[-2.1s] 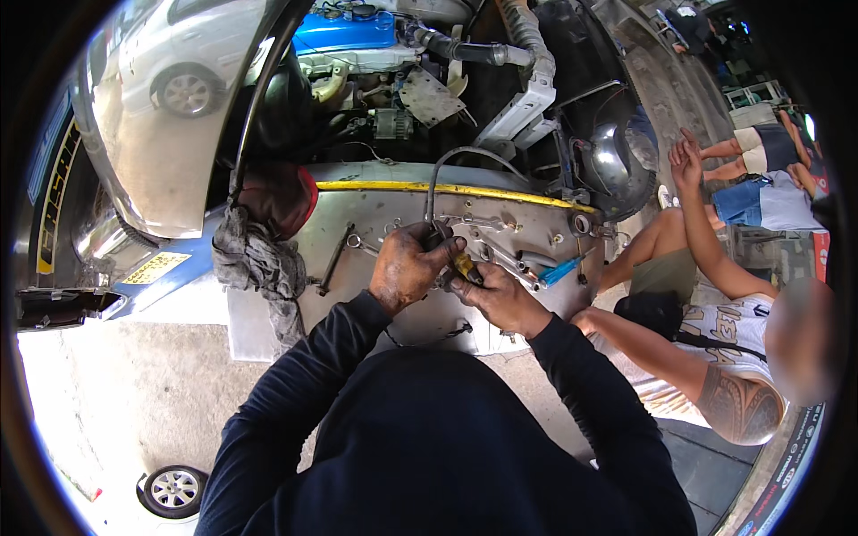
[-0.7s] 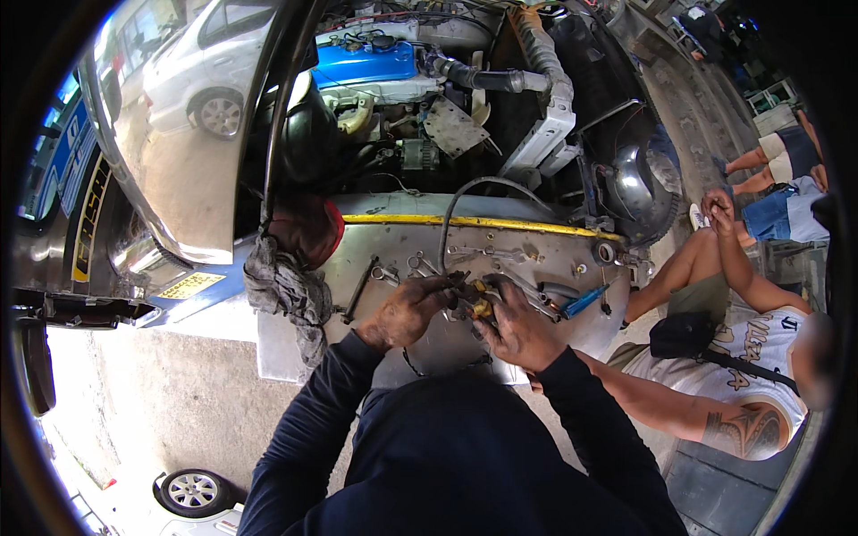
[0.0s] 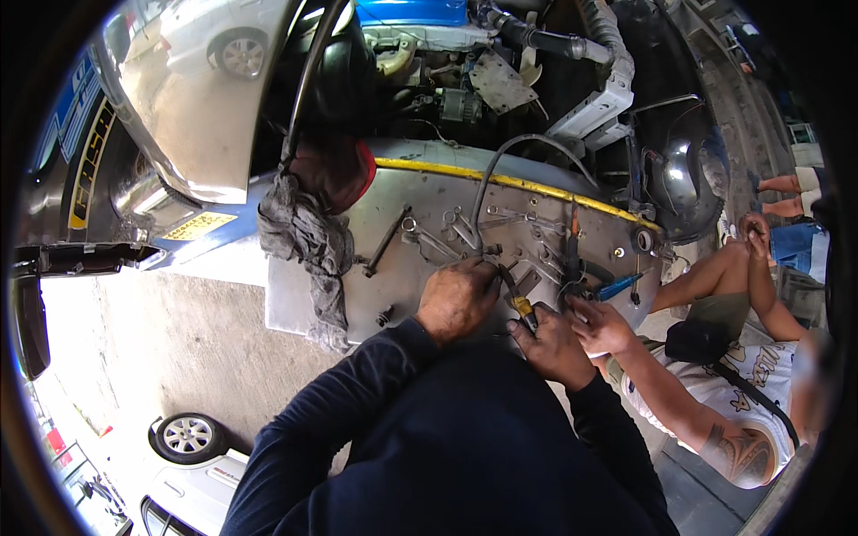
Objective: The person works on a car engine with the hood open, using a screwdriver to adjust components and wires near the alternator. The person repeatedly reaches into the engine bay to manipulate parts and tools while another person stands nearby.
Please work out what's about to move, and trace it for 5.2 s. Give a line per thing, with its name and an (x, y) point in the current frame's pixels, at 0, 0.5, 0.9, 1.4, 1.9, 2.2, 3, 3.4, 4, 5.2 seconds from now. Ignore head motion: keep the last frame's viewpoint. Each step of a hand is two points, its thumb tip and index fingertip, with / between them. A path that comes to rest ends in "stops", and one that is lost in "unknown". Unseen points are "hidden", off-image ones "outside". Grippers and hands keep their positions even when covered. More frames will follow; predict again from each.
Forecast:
yellow-handled pliers: (521, 306) (531, 307) (527, 282) (521, 281) (511, 289) (516, 283) (500, 297) (501, 290) (511, 277) (501, 296)
long black sheathed cable: (483, 188) (487, 190) (497, 192) (501, 194) (489, 191) (482, 187) (472, 188) (474, 186) (490, 189) (482, 195)
left hand: (495, 287)/(493, 276) (506, 286)/(502, 276) (521, 295)/(508, 271) (523, 277)/(504, 278) (506, 280)/(492, 269) (505, 283)/(476, 264) (495, 289)/(466, 265) (466, 271)/(460, 254) (507, 275)/(483, 257) (489, 295)/(462, 273)
right hand: (509, 325)/(527, 322) (514, 324)/(524, 314) (512, 303)/(516, 280) (511, 311)/(499, 305) (500, 307)/(502, 285) (507, 298)/(512, 284) (483, 314)/(495, 324) (492, 307)/(502, 292) (504, 296)/(507, 277) (489, 312)/(496, 313)

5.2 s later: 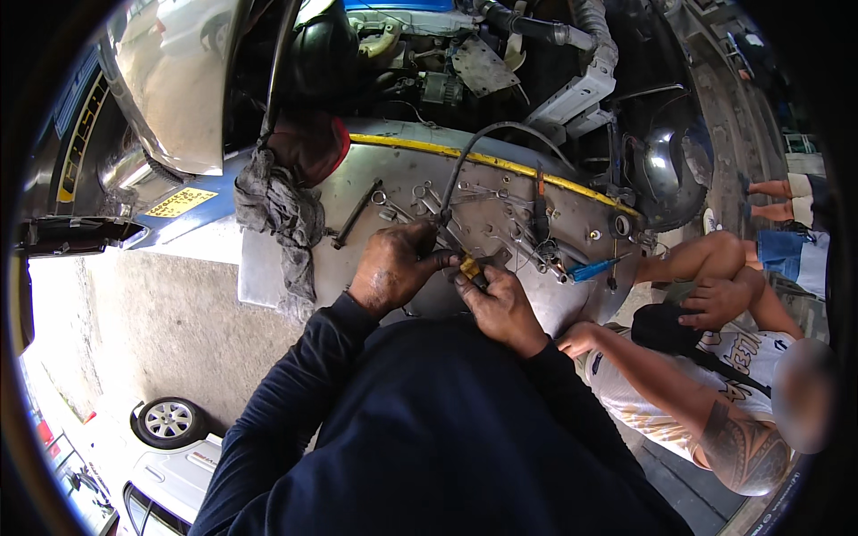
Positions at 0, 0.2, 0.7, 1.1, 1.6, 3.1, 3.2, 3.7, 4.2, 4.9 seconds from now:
yellow-handled pliers: (469, 267) (479, 248) (475, 253) (478, 248) (511, 236) (499, 211) (499, 210) (494, 212) (493, 211) (491, 206)
alternator wire bundle with red and white leads: hidden hidden hidden hidden hidden (380, 86) (377, 91) (377, 97) (383, 88) (397, 94)
left hand: (455, 263)/(429, 241) (456, 259)/(429, 240) (406, 220)/(416, 214) (400, 213)/(405, 209) (381, 175)/(389, 152) (371, 88)/(358, 84) (365, 90)/(355, 91) (369, 100)/(363, 101) (375, 93)/(369, 90) (394, 104)/(399, 100)
right hand: (456, 282)/(464, 284) (458, 269)/(464, 273) (470, 272)/(486, 260) (476, 268)/(492, 257) (511, 255)/(525, 246) (491, 221)/(500, 211) (491, 219)/(500, 210) (487, 222)/(495, 211) (485, 220)/(494, 211) (484, 214)/(493, 207)

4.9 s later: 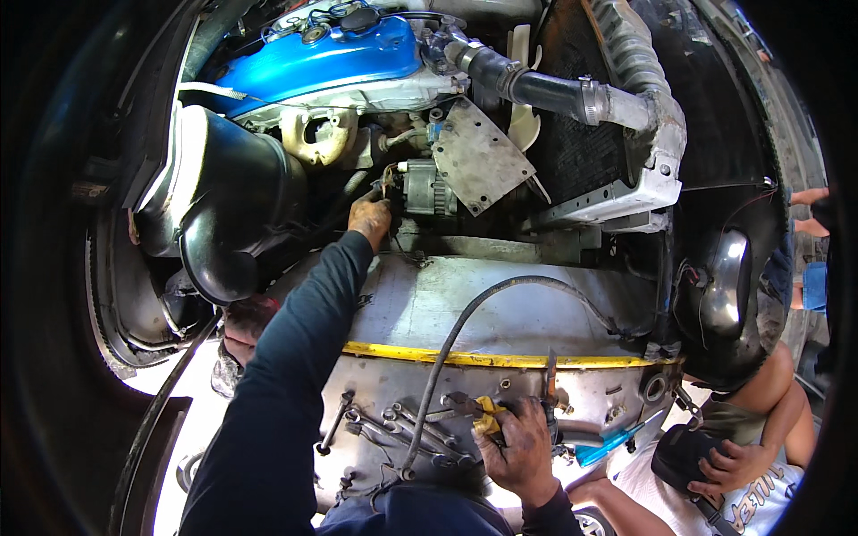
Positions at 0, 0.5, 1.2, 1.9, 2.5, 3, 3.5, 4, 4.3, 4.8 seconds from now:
yellow-handled pliers: (485, 415) (487, 412) (434, 212) (423, 233) (417, 233) (417, 231) (419, 233) (421, 236) (424, 238) (440, 224)
alternator wire bundle with red and white leads: (382, 192) (395, 172) (391, 219) (386, 224) (388, 225) (389, 223) (392, 217) (393, 216) (386, 214) (394, 182)
left hand: (381, 207)/(387, 199) (405, 157)/(404, 169) (397, 233)/(393, 234) (385, 242)/(394, 225) (387, 245)/(395, 225) (388, 244)/(396, 224) (392, 223)/(388, 225) (398, 221)/(390, 223) (390, 216)/(383, 215) (399, 201)/(397, 185)
right hand: (475, 432)/(489, 414) (479, 428)/(490, 409) (459, 235)/(463, 228) (426, 253)/(442, 235) (423, 251)/(434, 233) (427, 252)/(431, 234) (433, 251)/(438, 231) (440, 258)/(441, 239) (444, 254)/(443, 232) (441, 245)/(461, 234)

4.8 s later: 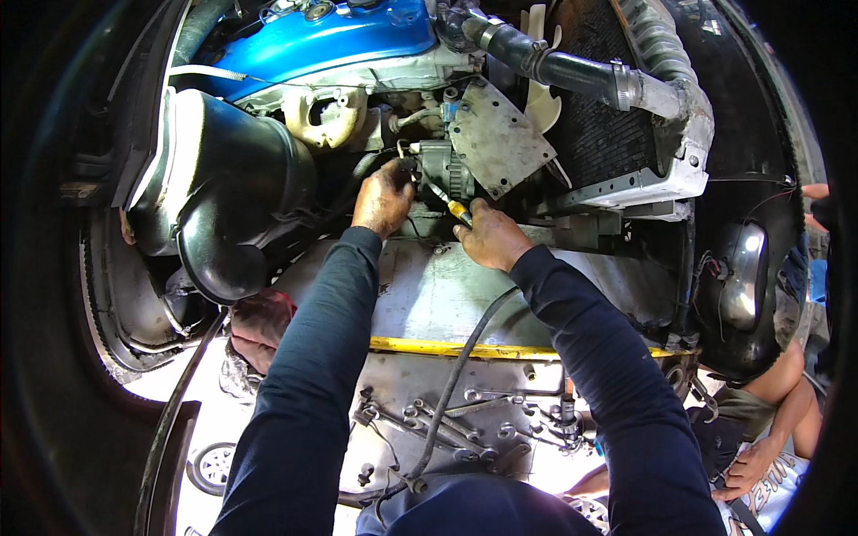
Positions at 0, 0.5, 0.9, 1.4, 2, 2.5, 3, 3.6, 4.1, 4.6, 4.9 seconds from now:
yellow-handled pliers: (456, 208) (464, 203) (458, 199) (440, 196) (435, 193) stops
left hand: (412, 185)/(409, 168) (432, 186)/(431, 172) (422, 174)/(415, 166) (413, 165)/(408, 157) (413, 174)/(409, 166) (417, 180)/(413, 174) (408, 168)/(408, 165) (432, 172)/(420, 164) (428, 176)/(412, 164) (426, 174)/(406, 159) (425, 176)/(403, 160)
right hand: (457, 230)/(477, 218) (459, 223)/(475, 221) (455, 220)/(472, 215) (430, 214)/(450, 215) (426, 210)/(444, 211) (428, 210)/(442, 208) (423, 206)/(442, 195) (424, 203)/(425, 210) (426, 201)/(441, 211) (423, 204)/(440, 203) (430, 208)/(445, 196)

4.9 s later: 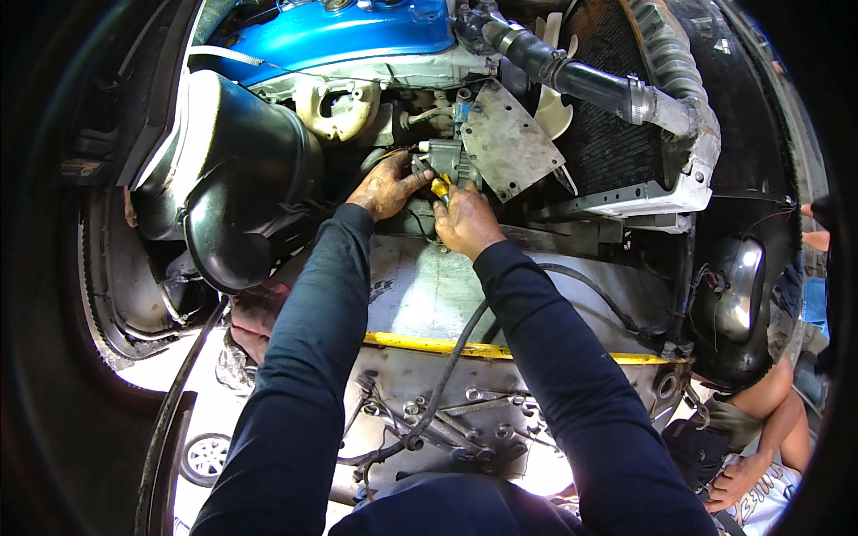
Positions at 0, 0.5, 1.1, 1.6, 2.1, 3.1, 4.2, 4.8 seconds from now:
yellow-handled pliers: (440, 188) (440, 190) (452, 203) (483, 411) (484, 434) (470, 433) stops
long black sheathed cable: (457, 344) (457, 344) (457, 344) (457, 344) (457, 344) (457, 344) (457, 344) (542, 246)
alternator wire bundle with red and white leads: (413, 161) (413, 166) (400, 164) (393, 172) (395, 182) (404, 183) (397, 173) (397, 167)
left hand: (434, 175)/(411, 157) (438, 175)/(413, 161) (399, 167)/(399, 156) (390, 173)/(394, 168) (396, 202)/(384, 190) (408, 196)/(405, 188) (396, 190)/(401, 185) (398, 178)/(404, 164)
right hand: (436, 207)/(451, 196) (434, 204)/(447, 200) (464, 232)/(474, 213) (503, 435)/(506, 422) (494, 457)/(500, 446) (414, 200)/(417, 205) (407, 292)/(379, 264) (417, 194)/(429, 190)

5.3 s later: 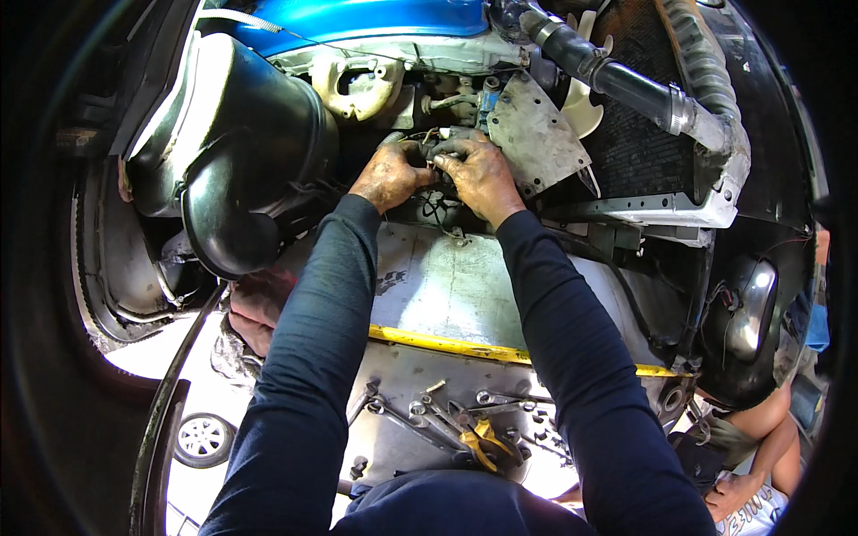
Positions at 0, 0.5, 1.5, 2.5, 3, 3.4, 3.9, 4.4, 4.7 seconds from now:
long black sheathed cable: (560, 236) (561, 236) (564, 240) (571, 244) stops
left hand: (433, 177)/(428, 160) (430, 169)/(420, 151) (438, 172)/(433, 157) (441, 161)/(446, 154) (441, 164)/(446, 159) (435, 164)/(441, 157) stops
right hand: (441, 157)/(443, 146) (439, 160)/(443, 156) (443, 164)/(449, 163) (448, 159)/(453, 156) (454, 160)/(444, 165) (450, 168)/(454, 153) (446, 158)/(445, 166) (457, 169)/(459, 155) (444, 164)/(451, 160)

